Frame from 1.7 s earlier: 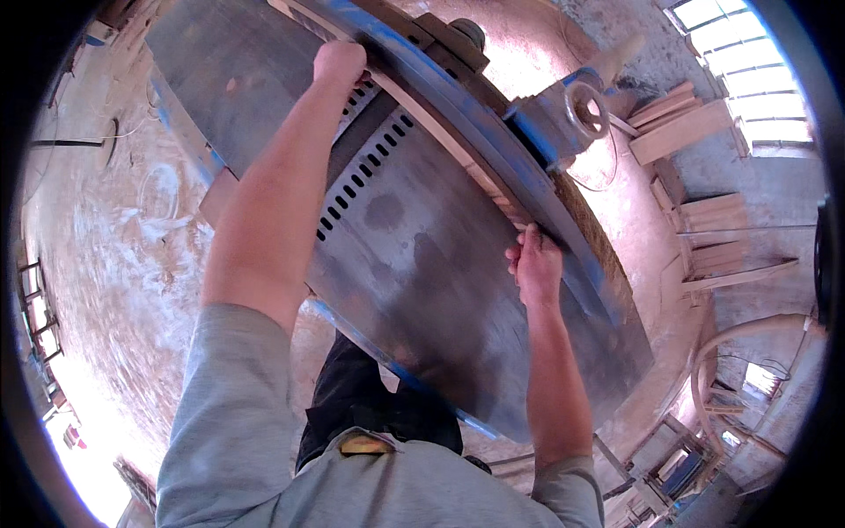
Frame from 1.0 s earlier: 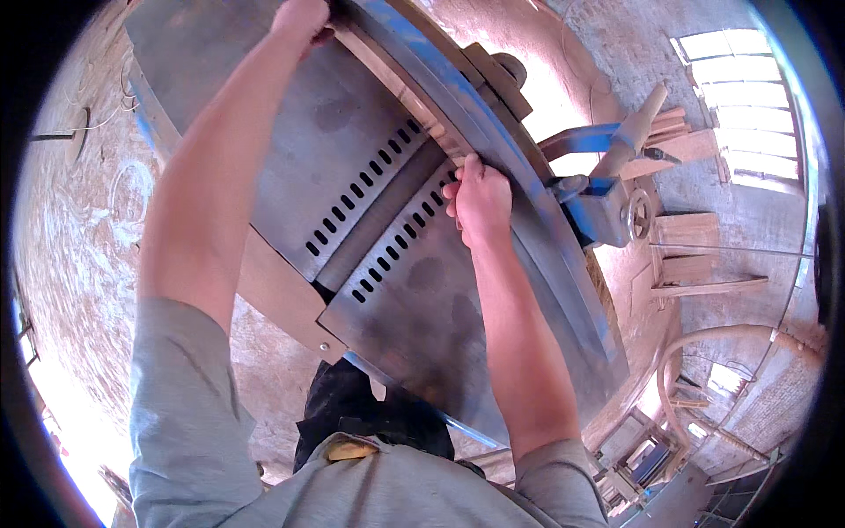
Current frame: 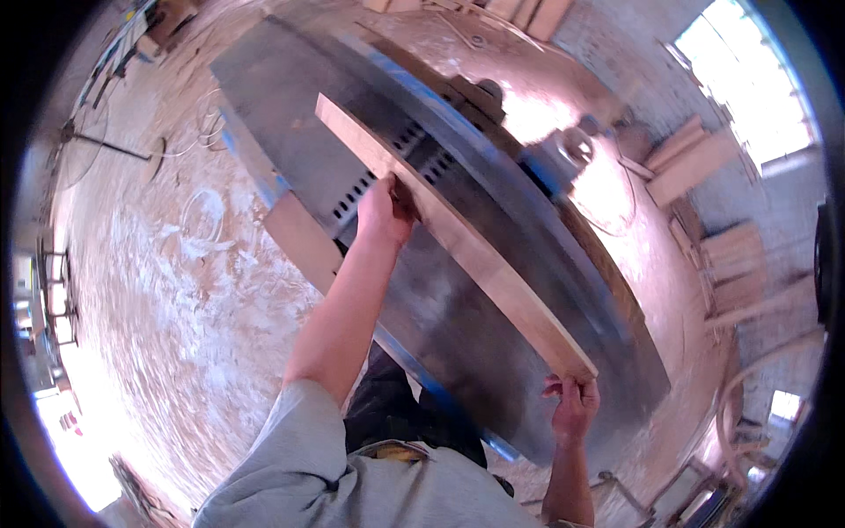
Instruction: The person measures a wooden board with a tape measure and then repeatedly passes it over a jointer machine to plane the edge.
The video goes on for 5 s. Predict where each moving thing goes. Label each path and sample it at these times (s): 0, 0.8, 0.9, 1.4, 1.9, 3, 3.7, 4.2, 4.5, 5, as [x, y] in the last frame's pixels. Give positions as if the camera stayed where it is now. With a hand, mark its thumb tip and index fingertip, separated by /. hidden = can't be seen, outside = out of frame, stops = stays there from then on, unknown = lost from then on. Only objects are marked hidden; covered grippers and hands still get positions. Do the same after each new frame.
wooden plank with dark patch: [456, 235] [552, 274] [551, 273] [532, 248] [504, 212] [429, 136] [384, 97] [362, 78] [349, 69] [309, 95]
left hand: [393, 179]/[405, 178] [543, 254]/[522, 237] [545, 257]/[520, 238] [516, 221]/[494, 206] [480, 182]/[469, 182] [394, 106]/[401, 116] [354, 67]/[360, 78] [336, 47]/[341, 53] [333, 48]/[336, 57] [318, 117]/[323, 120]
right hand: [569, 375]/[568, 364] [631, 378]/[620, 389] [630, 378]/[620, 391] [621, 361]/[611, 376] [604, 335]/[594, 349] [543, 245]/[533, 263] [490, 184]/[484, 204] [458, 152]/[450, 170] [438, 131]/[430, 150] [390, 176]/[387, 198]

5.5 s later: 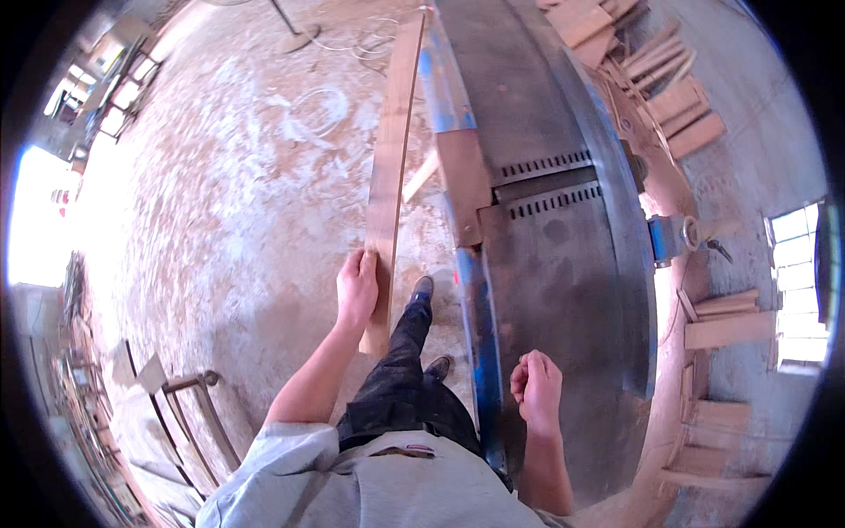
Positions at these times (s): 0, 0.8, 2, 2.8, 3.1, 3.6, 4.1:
wooden plank with dark patch: [389, 165] [224, 501] outside outside stops
left hand: [371, 252]/[372, 252] [260, 525]/[258, 514] outside outside outside outside outside
right hand: [532, 352]/[520, 363] [373, 468]/[381, 474] outside outside outside outside outside

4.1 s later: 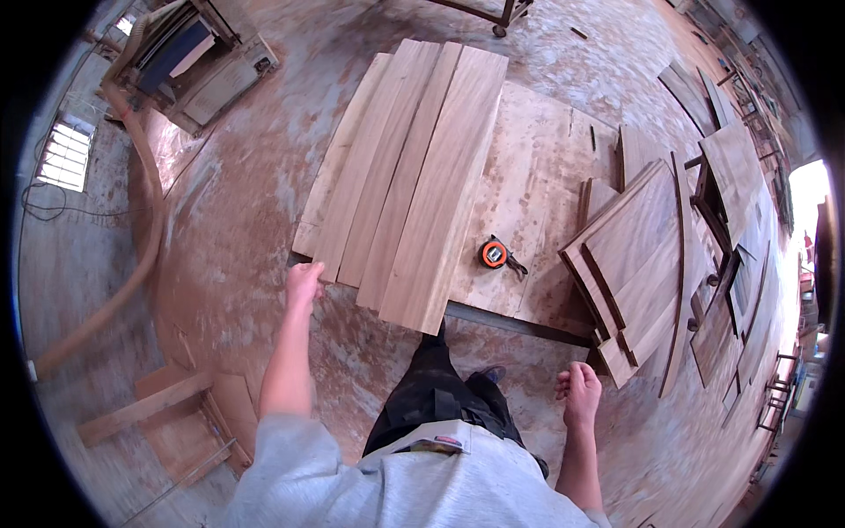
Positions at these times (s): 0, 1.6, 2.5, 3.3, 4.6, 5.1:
light brown wooden plank: [359, 152] [652, 491] outside outside outside outside
left hand: [322, 264]/[322, 269] [685, 459]/[673, 472] outside outside outside outside
right hand: [574, 364]/[567, 366] outside outside outside outside outside

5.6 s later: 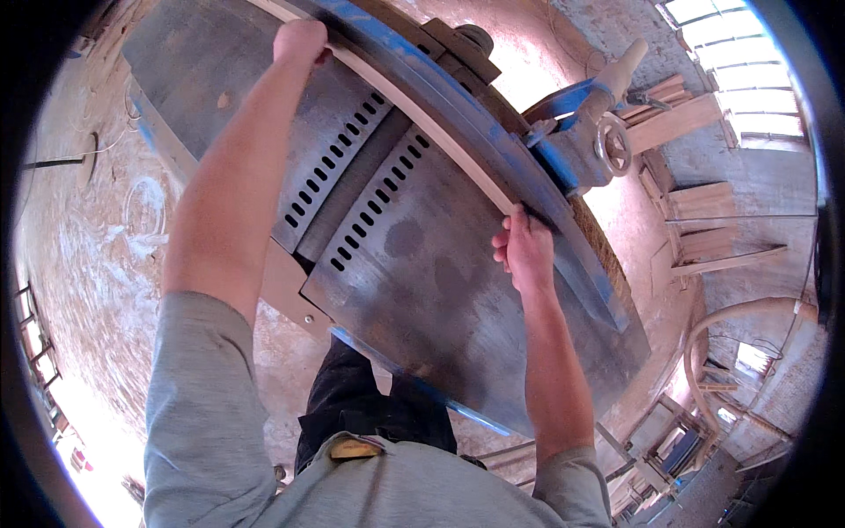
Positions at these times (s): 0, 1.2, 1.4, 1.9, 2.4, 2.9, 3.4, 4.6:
light brown wooden plank: [370, 75] [315, 77] [373, 188] [512, 280] [552, 275] [551, 267] [528, 233] [416, 112]
left hand: [324, 36]/[328, 50] [351, 125]/[367, 120] [305, 134]/[337, 138] [528, 303]/[524, 282] [558, 272]/[543, 261] [548, 247]/[531, 239] [509, 204]/[495, 197] [354, 58]/[360, 73]
right hand: [519, 206]/[507, 228] [454, 223]/[446, 213] [514, 348]/[518, 333] [582, 392]/[589, 385] [608, 373]/[610, 368] [620, 357]/[607, 366] [612, 341]/[599, 353] [548, 242]/[535, 264]

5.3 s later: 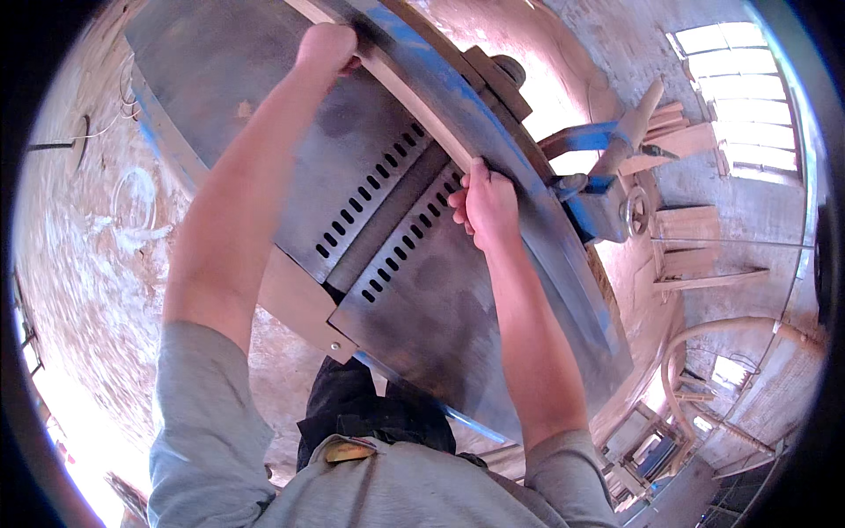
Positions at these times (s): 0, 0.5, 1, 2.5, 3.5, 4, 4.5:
light brown wooden plank: [370, 58] [285, 12] [366, 164] [616, 503] outside outside outside
left hand: [350, 37]/[359, 48] [351, 58]/[351, 68] [341, 160]/[366, 170] [602, 504]/[610, 491] outside outside outside
right hand: [479, 161]/[467, 185] [412, 115]/[398, 132] [496, 372]/[505, 348] [493, 505]/[499, 500] outside outside outside

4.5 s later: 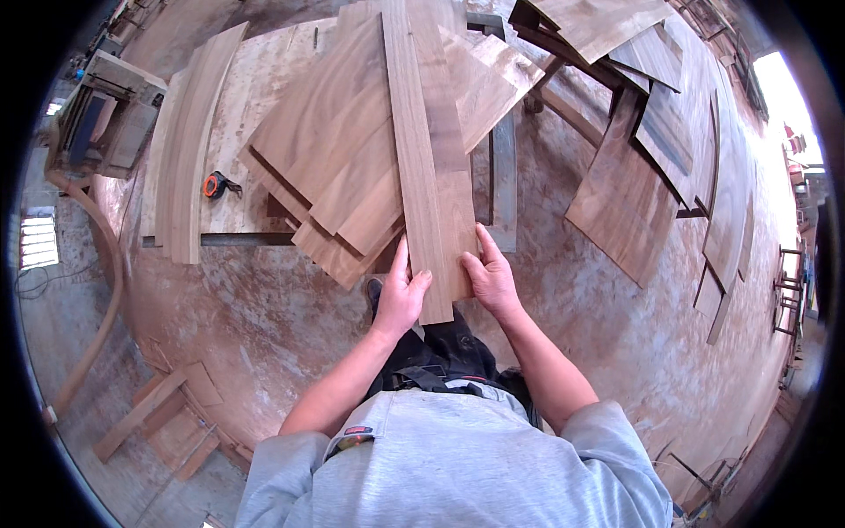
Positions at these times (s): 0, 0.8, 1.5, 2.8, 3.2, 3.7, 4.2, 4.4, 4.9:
wooden plank with dark patch: [449, 139] [448, 158] [449, 133] [449, 133] [449, 133] [449, 133] [449, 133] hidden hidden
light brown wooden plank: [415, 152] [415, 169] [417, 131] [417, 131] [417, 131] [417, 131] [417, 131] hidden hidden
light brown wooden plank: [170, 143] [170, 143] [170, 143] [222, 161] [248, 182] [372, 221] [558, 388] [532, 431] [463, 490]
left hand: [428, 273]/[411, 239] [431, 280]/[432, 264] [366, 288]/[370, 274] [183, 261]/[188, 258] [245, 285]/[249, 296] [353, 330]/[372, 299] [613, 426]/[607, 434] [601, 473]/[591, 476] outside
right hand: [463, 257]/[476, 228] [467, 257]/[476, 230] [542, 238]/[550, 220] [199, 228]/[209, 229] [230, 260]/[239, 253] [431, 450]/[459, 442] [453, 511]/[461, 508] [434, 520]/[440, 518] [376, 516]/[387, 512]

